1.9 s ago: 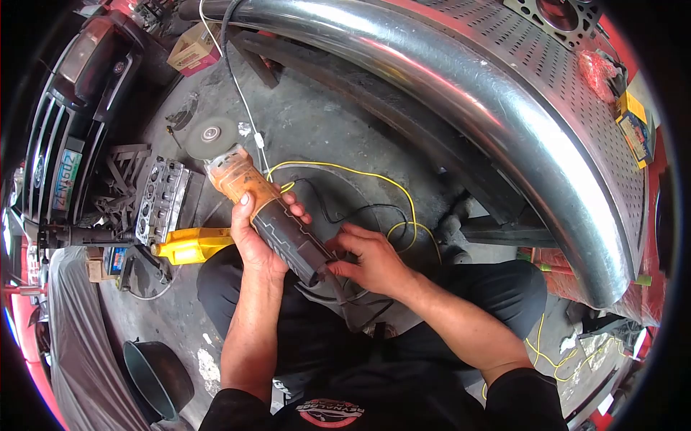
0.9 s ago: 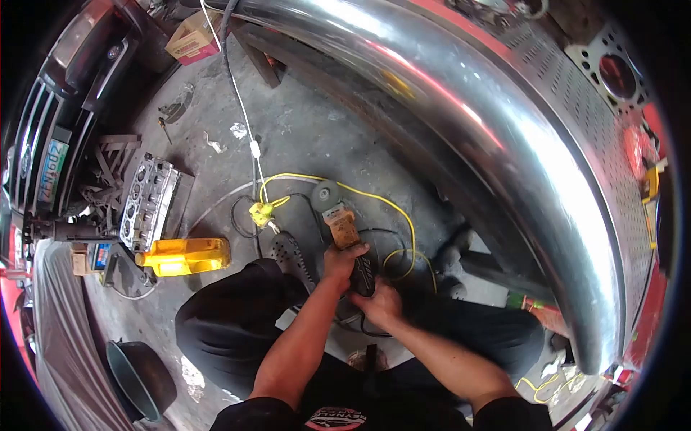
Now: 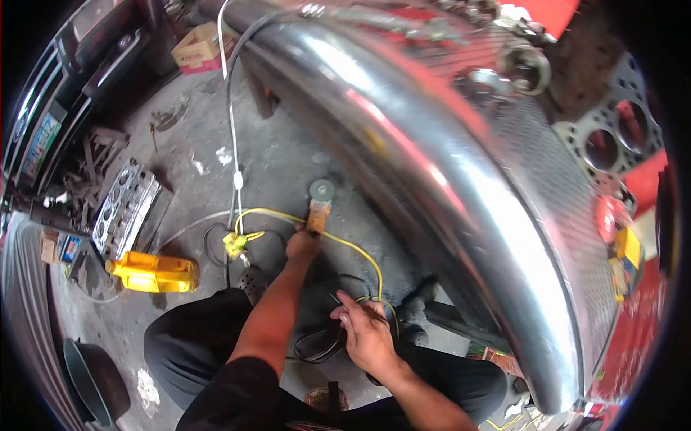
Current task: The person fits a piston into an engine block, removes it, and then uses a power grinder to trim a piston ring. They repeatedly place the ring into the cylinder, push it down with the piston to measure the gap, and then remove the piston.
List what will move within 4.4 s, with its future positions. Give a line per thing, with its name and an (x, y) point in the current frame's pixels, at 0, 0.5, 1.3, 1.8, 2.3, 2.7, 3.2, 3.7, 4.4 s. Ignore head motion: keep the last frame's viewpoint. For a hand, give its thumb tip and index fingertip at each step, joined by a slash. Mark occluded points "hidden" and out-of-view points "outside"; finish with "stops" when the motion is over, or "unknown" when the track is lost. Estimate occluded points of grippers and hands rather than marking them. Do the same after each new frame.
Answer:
orange and black angle grinder: (317, 219) (325, 232) stops
thin metal piston ring: (339, 304) (369, 313) (375, 303) (375, 304) (373, 309) (372, 313) (370, 317) (373, 318) (376, 303)
left hand: (320, 237)/(304, 232) (374, 329)/(359, 275) (375, 327)/(365, 280) (377, 325)/(374, 281) (377, 325)/(375, 285) (376, 327)/(374, 290) (377, 327)/(375, 293) (377, 326)/(374, 293) (377, 333)/(344, 269)
right hand: (343, 317)/(341, 291) (396, 302)/(386, 279) (406, 305)/(396, 282) (400, 305)/(389, 283) (400, 307)/(387, 284) (397, 308)/(384, 287) (396, 311)/(384, 289) (397, 314)/(382, 291) (410, 304)/(398, 292)

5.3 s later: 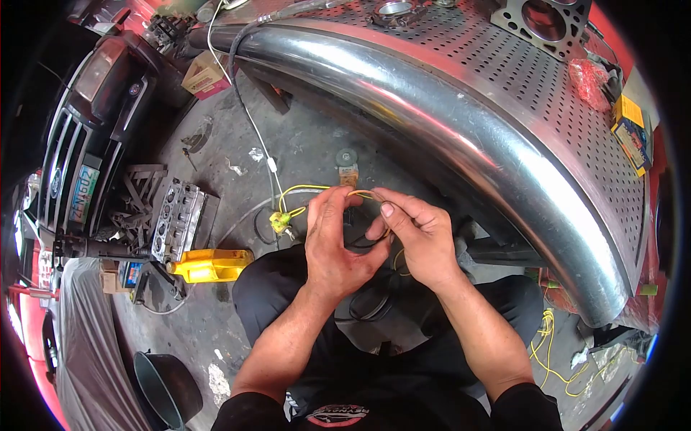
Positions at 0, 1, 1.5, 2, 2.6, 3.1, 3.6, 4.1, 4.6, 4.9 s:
thin metal piston ring: (363, 219) (364, 222) (379, 237) (386, 270) (357, 170) hidden hidden hidden hidden hidden
piston with connecting rod: (412, 6) (412, 6) (412, 6) (412, 6) (412, 6) (412, 6) (412, 6) (412, 6) outside outside
left hand: (379, 234)/(351, 186) (377, 236)/(352, 190) (388, 256)/(372, 207) (381, 296)/(401, 244) (349, 227)/(360, 201) unknown
right hand: (384, 208)/(370, 193) (381, 209)/(369, 196) (397, 215)/(391, 214) (401, 263)/(406, 241) (389, 178)/(371, 190) unknown

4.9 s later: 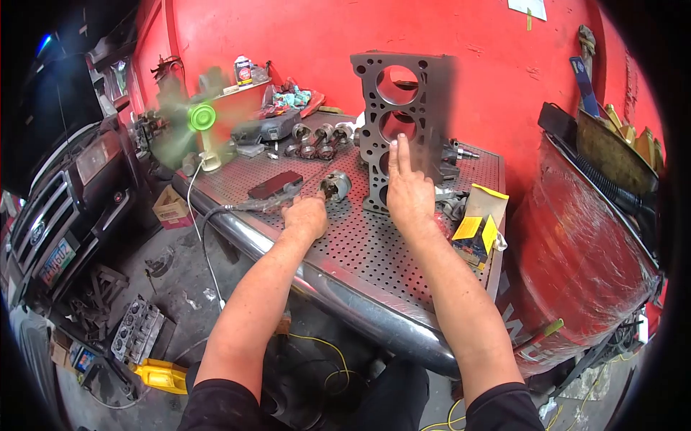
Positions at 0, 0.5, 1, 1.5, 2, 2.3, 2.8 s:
piston with connecting rod: (326, 194) (353, 159) (390, 151) (390, 146) (389, 149) (287, 222) (336, 193)
left hand: (317, 214)/(317, 196) (347, 185)/(345, 175) (396, 172)/(383, 154) (391, 159)/(394, 164) (385, 172)/(387, 170) (283, 255)/(283, 231) (327, 236)/(324, 203)
right hand: (403, 188)/(399, 145) (383, 156)/(358, 176) (421, 140)/(390, 141) (403, 142)/(383, 155) (365, 197)/(373, 199) (322, 217)/(326, 227) (367, 167)/(333, 189)

